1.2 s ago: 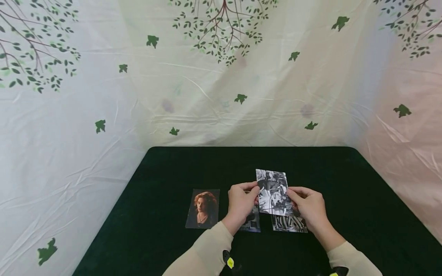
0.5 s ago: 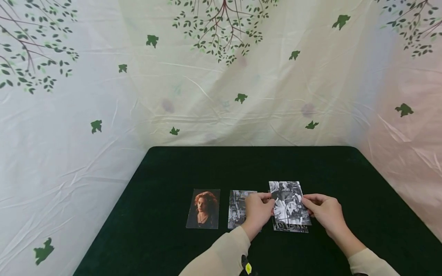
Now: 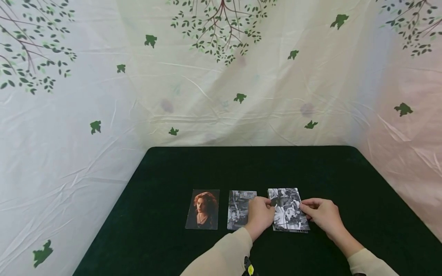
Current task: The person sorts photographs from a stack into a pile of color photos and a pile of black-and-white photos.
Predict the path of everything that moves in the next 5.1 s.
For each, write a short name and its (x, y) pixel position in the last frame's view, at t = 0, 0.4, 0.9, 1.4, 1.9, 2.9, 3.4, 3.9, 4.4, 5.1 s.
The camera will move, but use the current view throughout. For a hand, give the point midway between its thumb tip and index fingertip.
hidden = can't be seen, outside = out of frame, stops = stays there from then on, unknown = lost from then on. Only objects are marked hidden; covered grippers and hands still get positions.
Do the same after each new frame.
left hand: (273, 204) (272, 206) (272, 206) (272, 207) (274, 208) (247, 196) (232, 199) (233, 205) (235, 208) (236, 208)
right hand: (300, 204) (299, 207) (300, 208) (300, 209) (301, 209) (302, 203) (265, 205) (258, 210) stops

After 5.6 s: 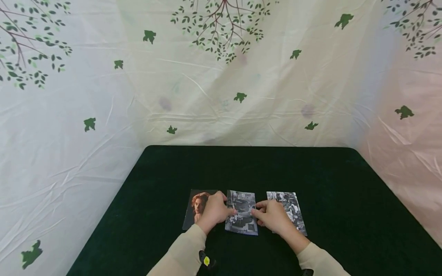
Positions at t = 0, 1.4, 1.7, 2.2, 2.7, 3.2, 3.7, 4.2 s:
gray black-and-white scene photo: (242, 212) (242, 200) (245, 197) (249, 193) (262, 190) (278, 193) (287, 205) (287, 210)
left hand: (232, 205) (230, 189) (232, 187) (235, 185) (248, 183) (263, 187) (273, 200) (273, 206)
right hand: (254, 208) (256, 201) (258, 196) (263, 191) (276, 188) (293, 190) (301, 200) (301, 207)

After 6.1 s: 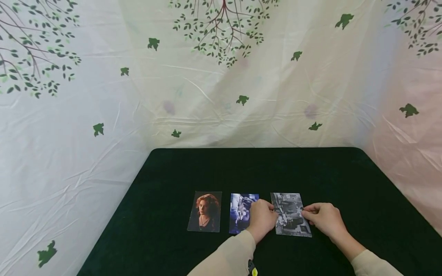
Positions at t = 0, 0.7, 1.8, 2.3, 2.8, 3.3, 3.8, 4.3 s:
blue-toned color photo: (243, 212) (243, 212) (238, 215) (239, 217) (240, 218) (228, 218) (212, 214) (204, 215)
left hand: (275, 210) (260, 203) (233, 211) (234, 215) (233, 205) (219, 203) (204, 203) (196, 206)
right hand: (303, 213) (303, 208) (255, 212) (254, 210) (255, 210) (246, 210) (230, 207) (222, 209)

